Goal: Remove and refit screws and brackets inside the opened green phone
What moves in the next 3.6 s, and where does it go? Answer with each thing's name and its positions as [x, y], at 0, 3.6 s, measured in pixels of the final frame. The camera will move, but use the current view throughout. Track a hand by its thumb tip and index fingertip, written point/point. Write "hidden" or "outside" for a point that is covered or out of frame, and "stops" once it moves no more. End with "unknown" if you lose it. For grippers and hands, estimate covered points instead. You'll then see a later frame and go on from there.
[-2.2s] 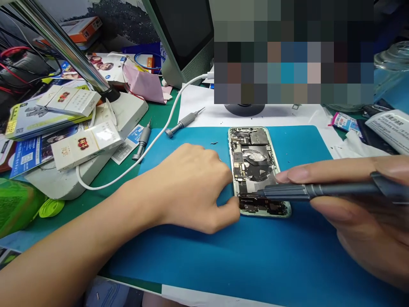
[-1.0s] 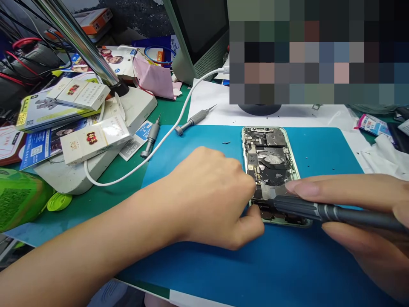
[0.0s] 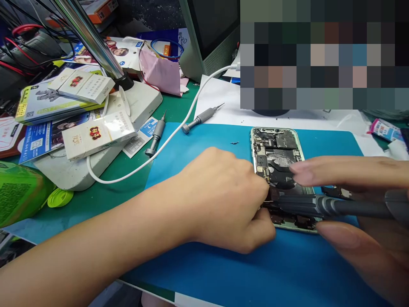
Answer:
dark grey precision screwdriver: [332, 206] [385, 193]
left hand: [262, 206]/[235, 208] [253, 195]/[239, 200]

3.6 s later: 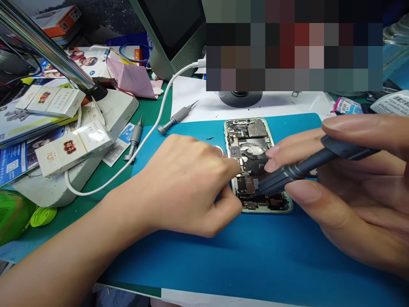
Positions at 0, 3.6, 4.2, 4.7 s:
dark grey precision screwdriver: [310, 165] [358, 135] hidden hidden
left hand: [224, 184]/[207, 191] [194, 130]/[195, 129] unknown

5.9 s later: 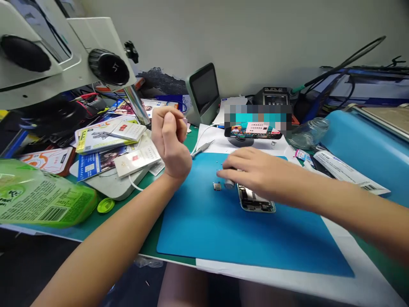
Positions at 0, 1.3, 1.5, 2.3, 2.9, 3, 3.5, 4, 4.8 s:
dark grey precision screwdriver: [229, 182] [199, 161] stops
silver precision screwdriver: hidden [201, 149] [200, 151] [326, 174] [322, 173] [321, 175] [312, 171] [287, 181] [296, 198]
left hand: [169, 109]/[182, 122] [141, 95]/[163, 114] [153, 99]/[166, 116] [216, 149]/[217, 153] [212, 154]/[208, 144] unknown
right hand: [234, 173]/[219, 177] [205, 153]/[205, 146] [203, 156]/[204, 148] [307, 173]/[304, 172] [302, 175]/[300, 171] [301, 177]/[298, 169] [297, 177]/[293, 164] [277, 182]/[273, 171] [287, 194]/[279, 190]

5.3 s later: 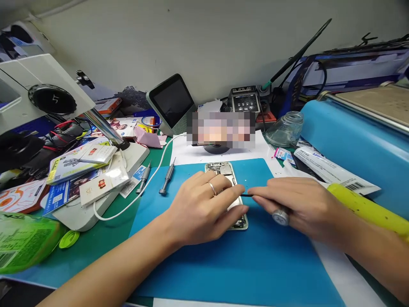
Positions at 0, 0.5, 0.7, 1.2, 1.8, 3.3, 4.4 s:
silver precision screwdriver: [279, 214] [275, 219] [279, 220] [278, 220] [276, 221] [280, 213] [266, 229]
small black phone speaker module: [247, 195] [239, 196] [242, 198] [239, 195] [240, 195] [240, 193] [234, 218]
left hand: [246, 204]/[243, 192] [234, 195]/[235, 196] [234, 197]/[234, 198] [225, 190]/[229, 198] [227, 190]/[229, 196] [228, 193]/[232, 191] [223, 214]/[231, 212]
right hand: [261, 197]/[253, 197] [254, 198]/[245, 195] [256, 199]/[245, 195] [253, 202]/[242, 191] [252, 202]/[241, 191] [252, 200]/[243, 189] [245, 222]/[237, 213]

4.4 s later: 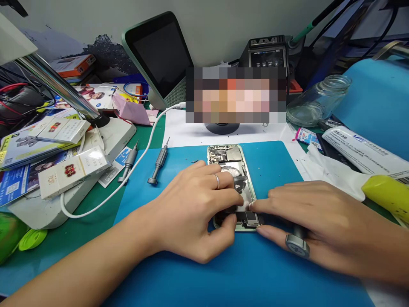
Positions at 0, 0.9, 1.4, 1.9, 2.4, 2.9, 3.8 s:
silver precision screwdriver: [298, 239] [294, 239] [297, 242] [340, 196] [341, 156] [324, 155] [376, 175]
small black phone speaker module: [248, 219] [248, 220] [250, 220] [251, 220] [255, 221] stops
left hand: [234, 214]/[242, 210] [241, 225]/[240, 218] [240, 224]/[235, 226] [235, 227]/[240, 228] [234, 234]/[257, 233] [234, 234]/[255, 235] [248, 213]/[254, 209]
right hand: [265, 227]/[251, 211] [268, 238]/[250, 215] [265, 234]/[255, 215] [285, 192]/[276, 174] [316, 153]/[338, 122] [297, 172]/[304, 127] [319, 179]/[315, 188]

